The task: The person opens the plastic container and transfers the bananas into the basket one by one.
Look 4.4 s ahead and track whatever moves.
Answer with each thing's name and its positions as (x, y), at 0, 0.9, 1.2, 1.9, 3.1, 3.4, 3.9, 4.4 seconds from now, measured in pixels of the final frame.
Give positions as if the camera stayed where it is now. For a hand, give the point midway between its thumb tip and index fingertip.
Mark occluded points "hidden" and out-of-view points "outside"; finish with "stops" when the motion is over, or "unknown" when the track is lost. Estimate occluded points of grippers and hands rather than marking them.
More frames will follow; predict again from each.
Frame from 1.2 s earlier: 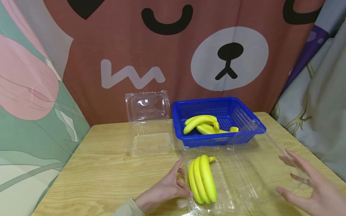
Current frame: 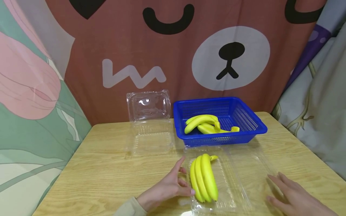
bunch of yellow bananas: (203, 178) (203, 178) (203, 178) (202, 173) (207, 150) (205, 127) (203, 123) (203, 126)
right hand: (268, 187) (259, 167) (228, 169) (204, 168) (221, 146) (219, 123) (214, 119) (212, 125)

